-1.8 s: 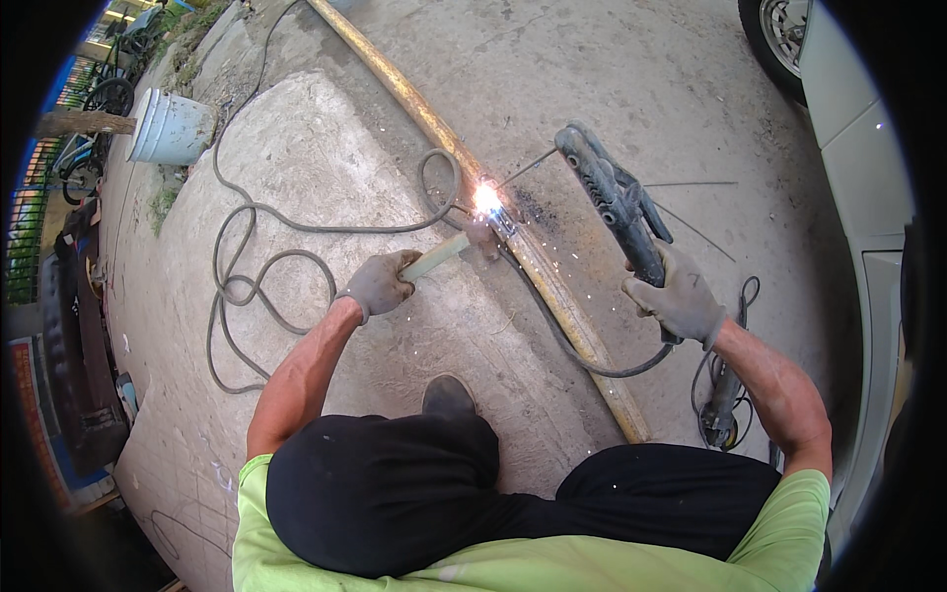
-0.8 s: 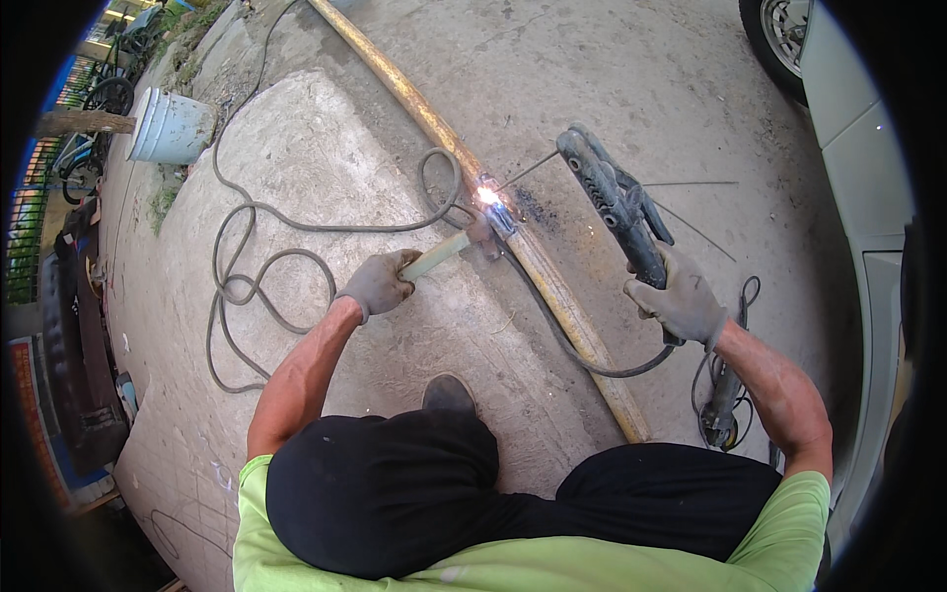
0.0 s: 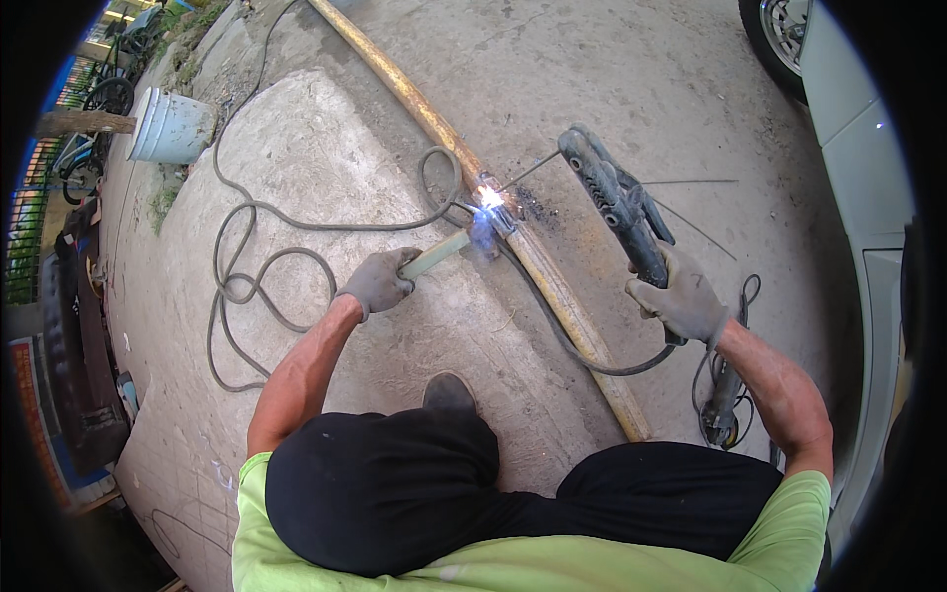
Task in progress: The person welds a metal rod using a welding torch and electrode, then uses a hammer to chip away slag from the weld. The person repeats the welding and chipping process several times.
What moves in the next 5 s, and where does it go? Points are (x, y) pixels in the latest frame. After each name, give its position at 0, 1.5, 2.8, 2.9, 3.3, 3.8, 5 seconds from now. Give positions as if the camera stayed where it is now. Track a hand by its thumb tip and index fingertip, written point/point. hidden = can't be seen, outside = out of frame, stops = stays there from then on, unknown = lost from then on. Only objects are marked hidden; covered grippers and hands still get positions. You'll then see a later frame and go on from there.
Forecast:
black welding electrode holder with electrode: (624, 221) (627, 226) (618, 221) (592, 220) (376, 246) (351, 291) (393, 298)
hammer with pale handle: (441, 252) (441, 253) (441, 295) stops
left hand: (407, 286)/(418, 254) (405, 286)/(417, 254) (414, 328)/(418, 303) (425, 320)/(423, 295) (427, 269)/(443, 252) (379, 318)/(382, 299) (418, 322)/(425, 316)
right hand: (632, 286)/(638, 273) (634, 290)/(641, 277) (626, 306)/(621, 274) (600, 306)/(599, 271) (429, 314)/(426, 253) (584, 330)/(591, 310) (604, 274)/(616, 271)

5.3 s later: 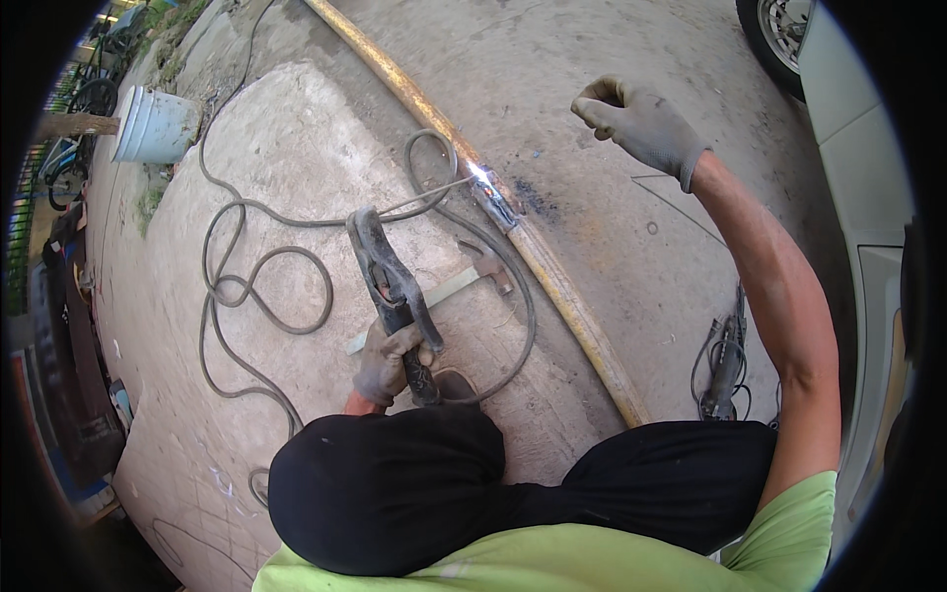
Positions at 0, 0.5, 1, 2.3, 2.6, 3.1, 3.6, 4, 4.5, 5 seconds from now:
black welding electrode holder with electrode: (392, 299) (388, 306) (385, 306) (389, 303) (390, 302) (388, 299) (373, 302) (374, 298) (381, 295) (385, 287)
left hand: (420, 324)/(425, 316) (399, 316)/(411, 305) (402, 318)/(411, 307) (412, 318)/(413, 307) (412, 317)/(413, 306) (413, 316)/(414, 304) (379, 294)/(398, 292) (387, 299)/(400, 294) (393, 299)/(403, 293) (411, 309)/(405, 293)
right hand: (580, 107)/(588, 110) (625, 164)/(628, 173) (664, 200)/(671, 202) (668, 215)/(677, 210) stops

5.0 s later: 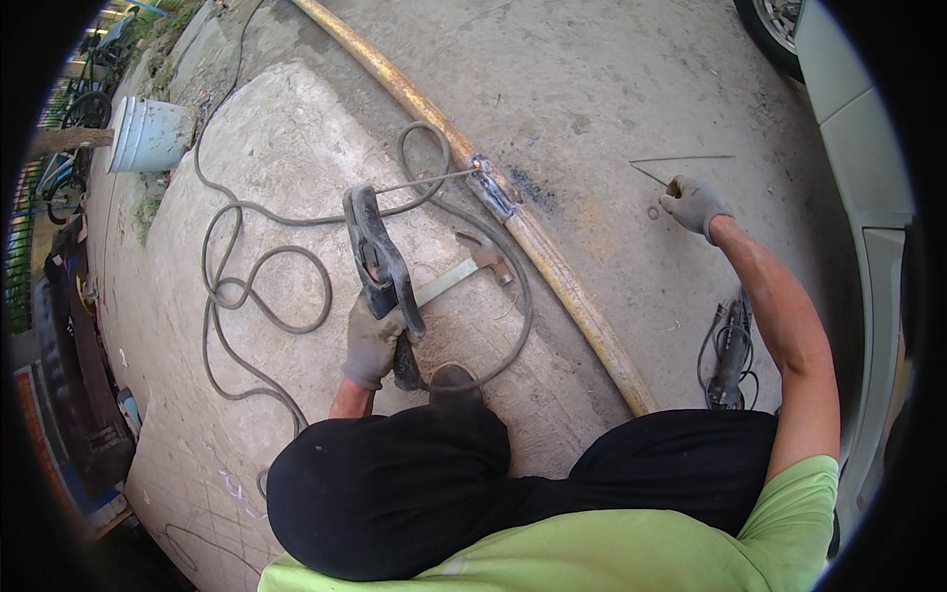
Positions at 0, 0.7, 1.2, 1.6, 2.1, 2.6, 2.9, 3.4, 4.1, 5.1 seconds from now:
black welding electrode holder with electrode: (380, 284) (398, 272) (397, 272) (378, 282) (371, 296) (377, 292) (377, 291) (372, 298) (379, 289) (381, 290)
left hand: (407, 305)/(401, 289) (416, 300)/(401, 287) (417, 299)/(402, 284) (400, 294)/(400, 285) (383, 291)/(397, 287) (390, 292)/(399, 286) (391, 292)/(399, 286) (384, 293)/(399, 288) (395, 295)/(400, 286) (394, 296)/(401, 286)

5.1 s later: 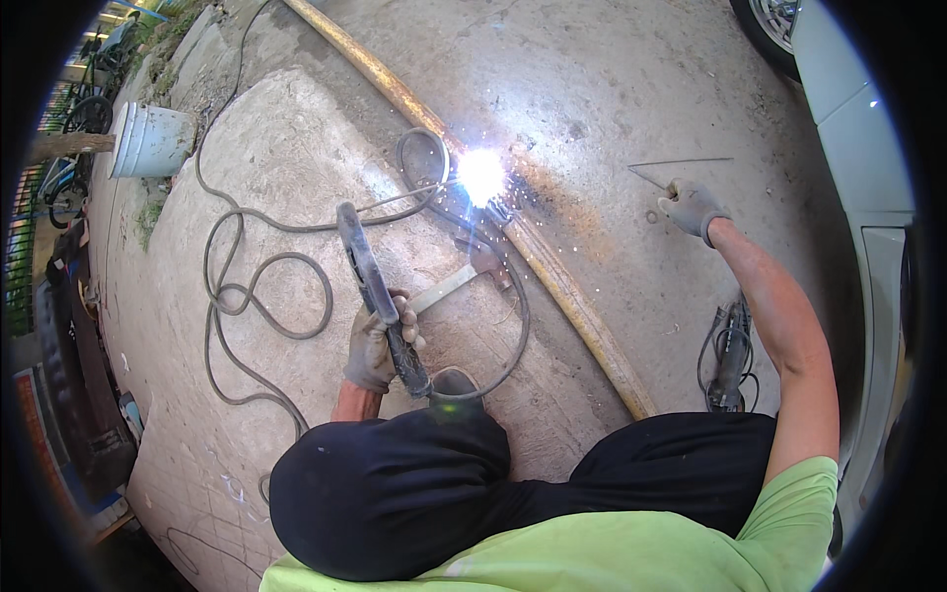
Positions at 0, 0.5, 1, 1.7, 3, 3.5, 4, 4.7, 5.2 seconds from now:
black welding electrode holder with electrode: (380, 296) (381, 296) (442, 280) (483, 299) (390, 263) (389, 264) (392, 267) (362, 283) (399, 273)
left hand: (394, 303)/(401, 293) (396, 302)/(403, 295) (433, 317)/(412, 298) (444, 332)/(440, 305) (408, 299)/(393, 286) (409, 300)/(393, 288) (411, 301)/(395, 292) (376, 289)/(384, 281) (410, 314)/(402, 291)

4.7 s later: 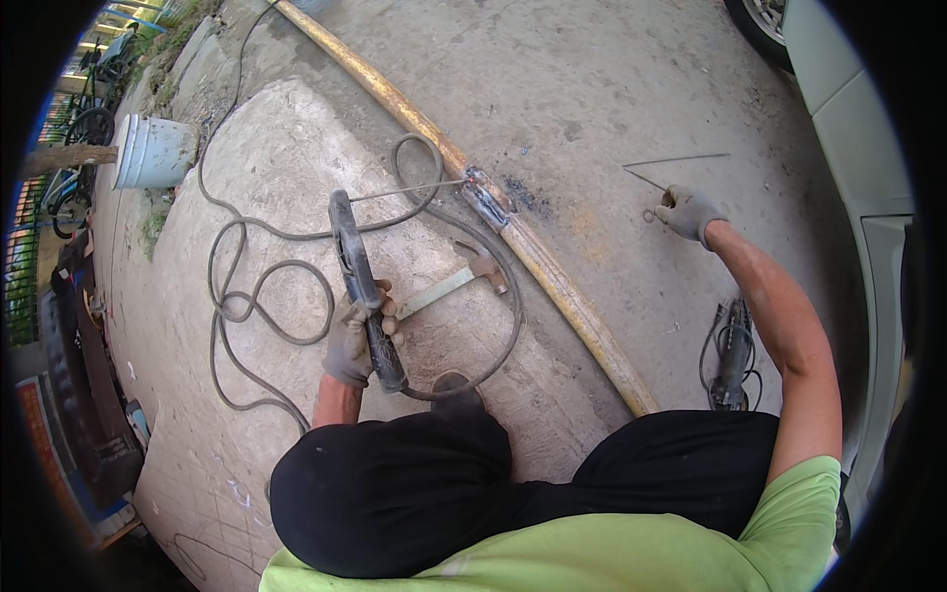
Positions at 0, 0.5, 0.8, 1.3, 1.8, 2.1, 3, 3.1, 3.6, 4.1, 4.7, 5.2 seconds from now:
black welding electrode holder with electrode: (363, 289) (399, 278) (404, 278) (400, 276) (397, 276) (367, 294) (370, 296) (373, 295) (415, 277) (366, 281) (385, 270) (388, 272)
left hand: (376, 293)/(385, 286) (410, 318)/(402, 295) (419, 314)/(402, 300) (417, 311)/(400, 299) (416, 309)/(403, 299) (375, 293)/(390, 286) (377, 294)/(392, 288) (386, 305)/(395, 296) (426, 318)/(408, 303) (388, 304)/(391, 290) (410, 300)/(401, 289) (412, 301)/(405, 285)

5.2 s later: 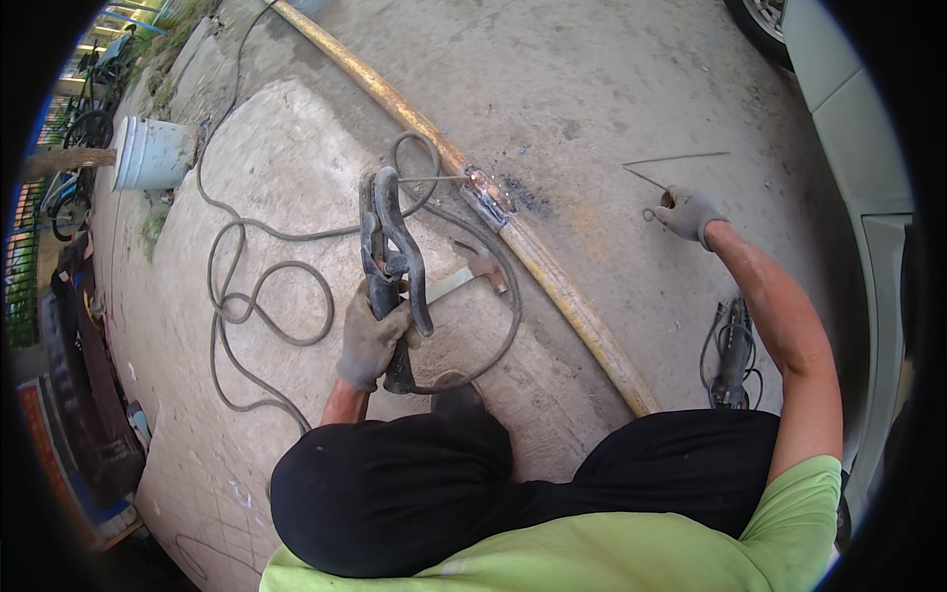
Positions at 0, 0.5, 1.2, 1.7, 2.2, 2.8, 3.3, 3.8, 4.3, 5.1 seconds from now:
black welding electrode holder with electrode: (388, 272) (364, 298) (367, 296) (393, 267) (403, 272) (407, 275) (362, 289) (371, 282) stops
left hand: (412, 301)/(404, 285) (364, 287)/(385, 281) (372, 291)/(390, 284) (412, 307)/(398, 289) (420, 309)/(402, 295) (424, 310)/(408, 299) (368, 286)/(385, 279) (385, 302)/(392, 284) (396, 300)/(395, 287) (388, 297)/(397, 282)

